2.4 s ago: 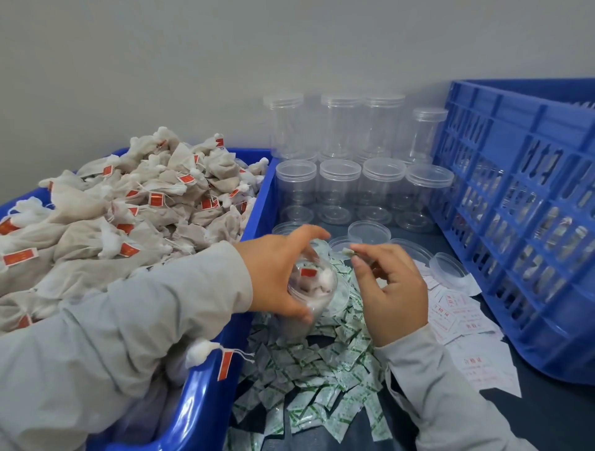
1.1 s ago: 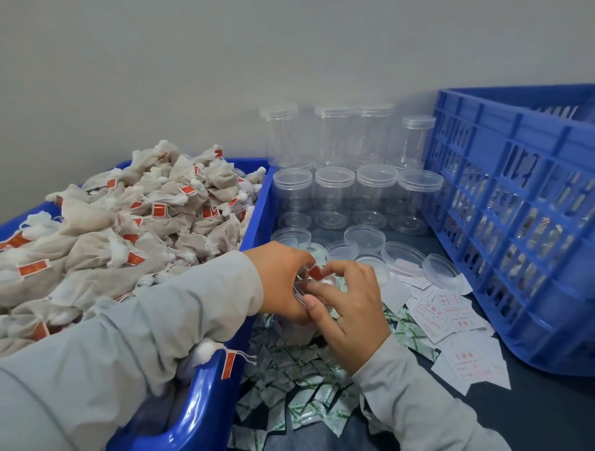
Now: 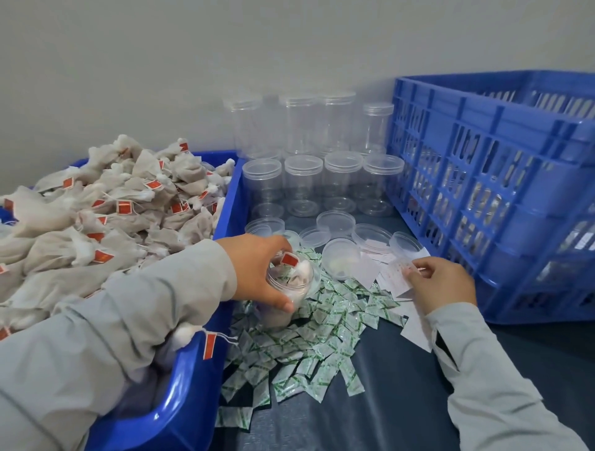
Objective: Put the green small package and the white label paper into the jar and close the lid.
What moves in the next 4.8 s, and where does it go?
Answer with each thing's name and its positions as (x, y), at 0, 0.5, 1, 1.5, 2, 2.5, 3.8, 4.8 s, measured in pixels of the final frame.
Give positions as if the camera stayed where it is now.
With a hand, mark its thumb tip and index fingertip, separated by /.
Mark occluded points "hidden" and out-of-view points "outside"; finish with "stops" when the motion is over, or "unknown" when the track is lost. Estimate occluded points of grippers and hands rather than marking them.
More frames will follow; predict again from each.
clear plastic jar with tea bags: (284, 290) (285, 290) (284, 293) (283, 295) (282, 293) (282, 294) (286, 281) (283, 270)
white label paper with red print: (405, 271) (405, 244) (299, 252) (299, 259) (288, 266) (292, 266) (290, 257) (288, 251)
left hand: (296, 307)/(294, 248) (296, 306)/(295, 245) (293, 306)/(290, 255) (296, 304)/(295, 247) (294, 303)/(293, 250) (294, 307)/(295, 246) (300, 294)/(291, 237) (300, 290)/(292, 230)
right hand: (409, 266)/(408, 265) (401, 249)/(397, 251) (294, 251)/(297, 258) (297, 256)/(301, 261) (287, 269)/(285, 267) (306, 258)/(296, 252) (309, 275)/(293, 266) (300, 274)/(293, 266)

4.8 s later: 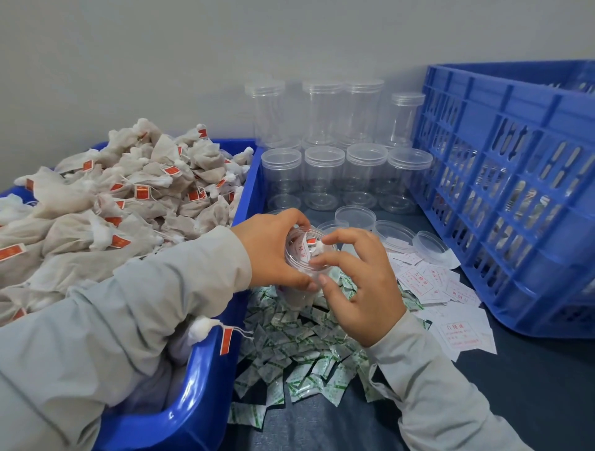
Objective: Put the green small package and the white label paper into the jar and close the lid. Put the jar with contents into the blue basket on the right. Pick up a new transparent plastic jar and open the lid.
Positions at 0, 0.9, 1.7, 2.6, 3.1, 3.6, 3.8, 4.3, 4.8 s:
clear plastic jar with tea bags: (303, 265) (438, 190) hidden hidden (542, 204) hidden hidden hidden hidden
white label paper with red print: (309, 245) (453, 151) hidden hidden hidden hidden hidden hidden hidden
left hand: (321, 288)/(314, 224) (294, 215)/(306, 221) unknown
right hand: (322, 271)/(315, 261) (470, 188)/(458, 177) unknown

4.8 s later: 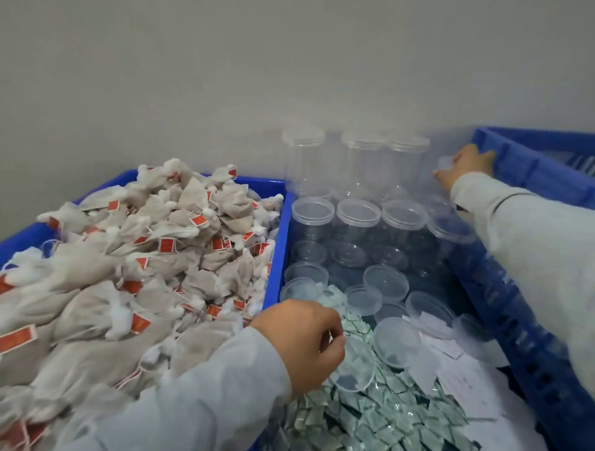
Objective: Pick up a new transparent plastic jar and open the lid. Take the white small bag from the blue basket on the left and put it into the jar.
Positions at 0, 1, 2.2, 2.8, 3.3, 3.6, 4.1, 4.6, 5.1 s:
clear plastic jar: (444, 186) (355, 353) (362, 334) (396, 308) (355, 363) (361, 353) (357, 328) (359, 334) (330, 353)
clear round jar lid: (448, 164) (341, 317) (337, 323) (314, 288) (313, 297) (316, 300) (300, 301) stops
left hand: (349, 327)/(346, 329) (374, 364)/(349, 292) (352, 379)/(362, 298) (342, 309)/(305, 308) (347, 348)/(335, 277) (345, 355)/(340, 279) (252, 245)/(259, 219) (233, 311)/(248, 273) (233, 258)/(228, 261)
right hand: (439, 170)/(466, 154) (318, 385)/(343, 315) (345, 357)/(372, 305) (371, 330)/(421, 290) (330, 419)/(346, 334) (335, 405)/(352, 329) (332, 359)/(370, 318) (314, 370)/(357, 333) (287, 402)/(324, 355)

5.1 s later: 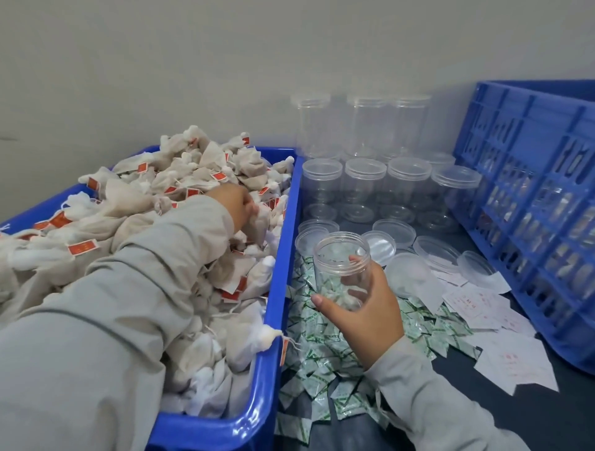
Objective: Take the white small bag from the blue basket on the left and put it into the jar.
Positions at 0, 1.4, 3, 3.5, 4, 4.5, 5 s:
clear plastic jar: (343, 272) (345, 273) (338, 275) (337, 276) (341, 277) (340, 279) (354, 265)
white tea bag with red tag: (251, 220) (345, 292) (341, 294) (340, 295) (343, 295) hidden hidden
white tea bag with red tag: hidden hidden hidden (261, 207) (336, 236) (347, 281) (353, 259)
left hand: (252, 202)/(248, 208) (279, 193)/(284, 187) (220, 225)/(203, 219) (245, 176)/(246, 191) (321, 218)/(344, 207) (338, 250)/(357, 255) (336, 225)/(349, 221)
right hand: (308, 301)/(338, 267) (312, 300)/(343, 257) (310, 304)/(340, 275) (309, 305)/(338, 263) (311, 301)/(338, 264) (316, 302)/(342, 261) (325, 288)/(359, 248)

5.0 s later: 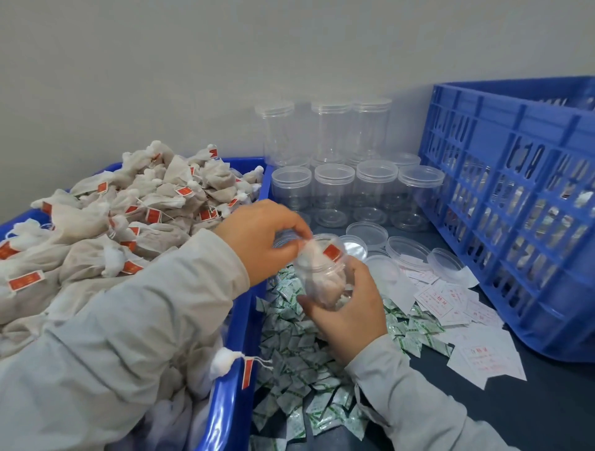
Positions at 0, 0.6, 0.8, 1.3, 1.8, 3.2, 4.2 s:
clear plastic jar: (323, 273) (337, 270) (337, 268) (327, 274) (324, 275) (309, 289) (312, 283)
white tea bag with red tag: (321, 267) (340, 270) (341, 269) (331, 277) (328, 279) hidden hidden
white tea bag with red tag: hidden hidden hidden hidden hidden (298, 247) (305, 279)
left hand: (299, 235)/(312, 230) (200, 193)/(212, 190) (194, 234)/(205, 228) (211, 269)/(212, 269) (199, 256)/(202, 255) (289, 245)/(302, 228) (237, 219)/(282, 221)
right hand: (294, 300)/(328, 256) (298, 296)/(336, 257) (298, 298)/(333, 257) (292, 303)/(323, 264) (294, 307)/(320, 270) (282, 320)/(304, 275) (285, 317)/(312, 269)

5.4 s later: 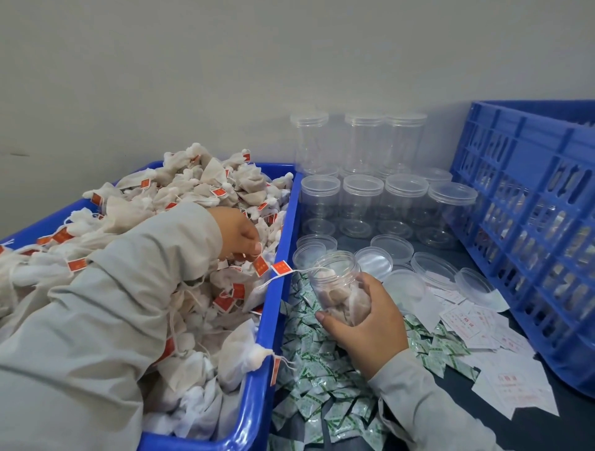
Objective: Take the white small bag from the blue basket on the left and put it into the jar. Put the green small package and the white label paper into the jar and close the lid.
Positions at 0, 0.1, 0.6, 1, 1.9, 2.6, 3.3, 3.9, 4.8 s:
clear plastic jar: (340, 290) (340, 290) (338, 289) (337, 292) (342, 295) (348, 287) (338, 295) (350, 285) (319, 259)
white tea bag with red tag: (251, 272) (255, 267) (278, 231) (331, 243) (343, 274) (351, 285) (341, 290) (352, 283) (321, 255)
left hand: (263, 244)/(259, 251) (265, 233)/(259, 246) (257, 187)/(266, 197) (300, 200)/(309, 209) (304, 272)/(357, 261) (303, 247)/(353, 236) (335, 267)/(343, 260) (362, 328)/(362, 244) (341, 268)/(325, 215)
right hand: (311, 320)/(342, 277) (311, 320)/(342, 277) (310, 320)/(341, 276) (306, 322)/(337, 276) (313, 321)/(336, 278) (319, 311)/(345, 268) (312, 317)/(335, 278) (316, 316)/(344, 266) (331, 343)/(335, 324)

